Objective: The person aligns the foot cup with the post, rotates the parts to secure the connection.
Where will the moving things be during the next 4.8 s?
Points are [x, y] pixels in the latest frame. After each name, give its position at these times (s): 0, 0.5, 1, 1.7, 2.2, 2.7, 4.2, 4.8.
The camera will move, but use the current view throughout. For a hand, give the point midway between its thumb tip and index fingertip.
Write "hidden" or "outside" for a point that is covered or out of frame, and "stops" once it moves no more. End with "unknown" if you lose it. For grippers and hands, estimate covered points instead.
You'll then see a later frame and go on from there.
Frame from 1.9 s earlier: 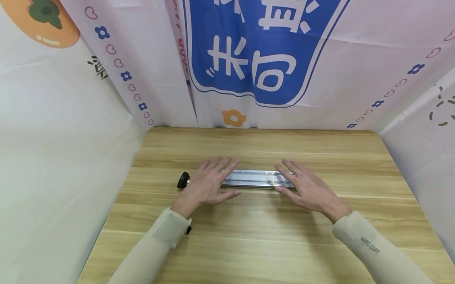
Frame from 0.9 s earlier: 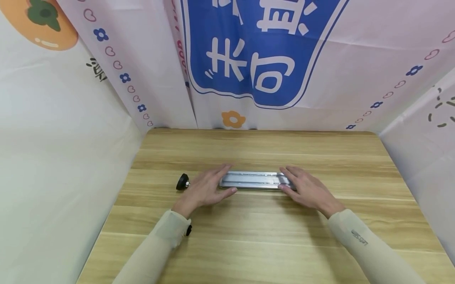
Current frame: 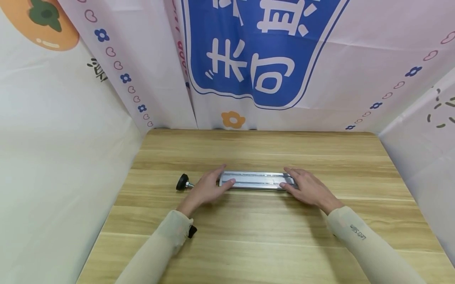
silver aluminum post: [259, 181] [259, 180] [259, 180] [260, 181] [261, 184] [265, 189] [268, 191] [269, 188]
left hand: [224, 172] [219, 170] [218, 171] [216, 172] stops
right hand: [276, 175] [275, 175] [275, 177] [276, 180] [275, 183] [275, 190] [278, 190] [280, 189]

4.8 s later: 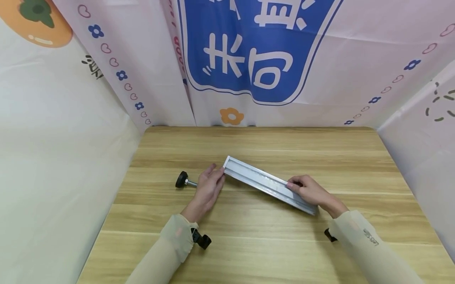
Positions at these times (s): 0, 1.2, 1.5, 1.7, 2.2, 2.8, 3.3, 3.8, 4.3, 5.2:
silver aluminum post: [268, 185] [266, 180] [264, 179] [262, 178] [258, 174] [256, 173] [254, 173] [253, 171] [253, 168] [256, 167]
left hand: [212, 168] [220, 161] [220, 159] [219, 156] [217, 149] [217, 145] [216, 141] [219, 136] [223, 131] [232, 133]
right hand: [280, 185] [277, 183] [276, 183] [275, 183] [270, 184] [268, 187] [265, 188] [263, 189] [261, 188] [259, 188]

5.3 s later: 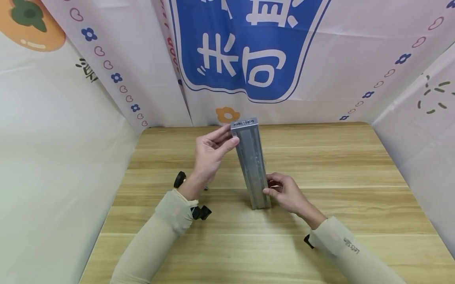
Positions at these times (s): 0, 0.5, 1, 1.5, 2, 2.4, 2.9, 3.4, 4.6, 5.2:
silver aluminum post: [252, 164] [254, 163] [257, 164] [259, 164] [259, 164] [260, 165] [260, 168] stops
left hand: [228, 132] [234, 134] [239, 137] [244, 138] [243, 139] [243, 141] [243, 147] stops
right hand: [256, 185] [255, 184] [254, 183] [254, 183] [254, 183] [255, 185] [254, 186] [255, 186] [263, 164] [266, 149]

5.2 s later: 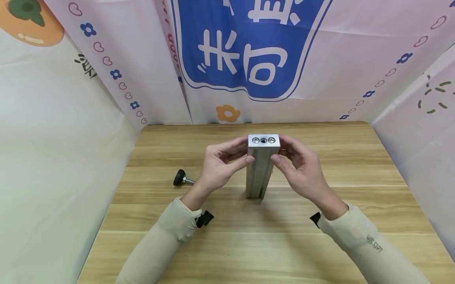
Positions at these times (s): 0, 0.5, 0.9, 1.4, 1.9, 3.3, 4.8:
left hand: [244, 149] [243, 149] [242, 151] [226, 152] [207, 154] [178, 163] [171, 167]

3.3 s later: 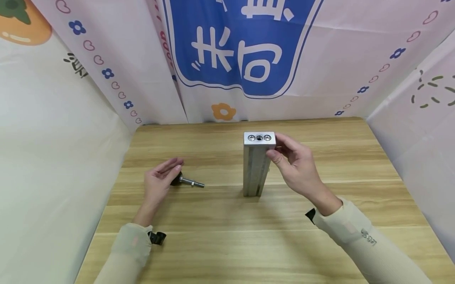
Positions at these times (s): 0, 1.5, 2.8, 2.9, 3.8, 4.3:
left hand: [173, 163] [167, 167] [174, 173] [174, 174] [169, 173] [168, 173]

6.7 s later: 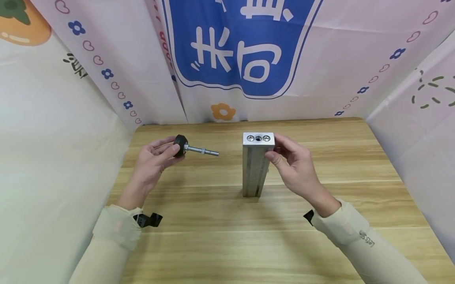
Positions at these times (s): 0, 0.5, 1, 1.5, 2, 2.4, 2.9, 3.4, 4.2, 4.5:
black foot cup with threaded bolt: [189, 148] [192, 141] [193, 131] [194, 127] [200, 118] [210, 114] [220, 114] [226, 113] [235, 109] [239, 108]
left hand: [173, 144] [175, 135] [173, 124] [173, 118] [179, 107] [191, 102] [201, 101] [206, 100] [217, 91] [222, 88]

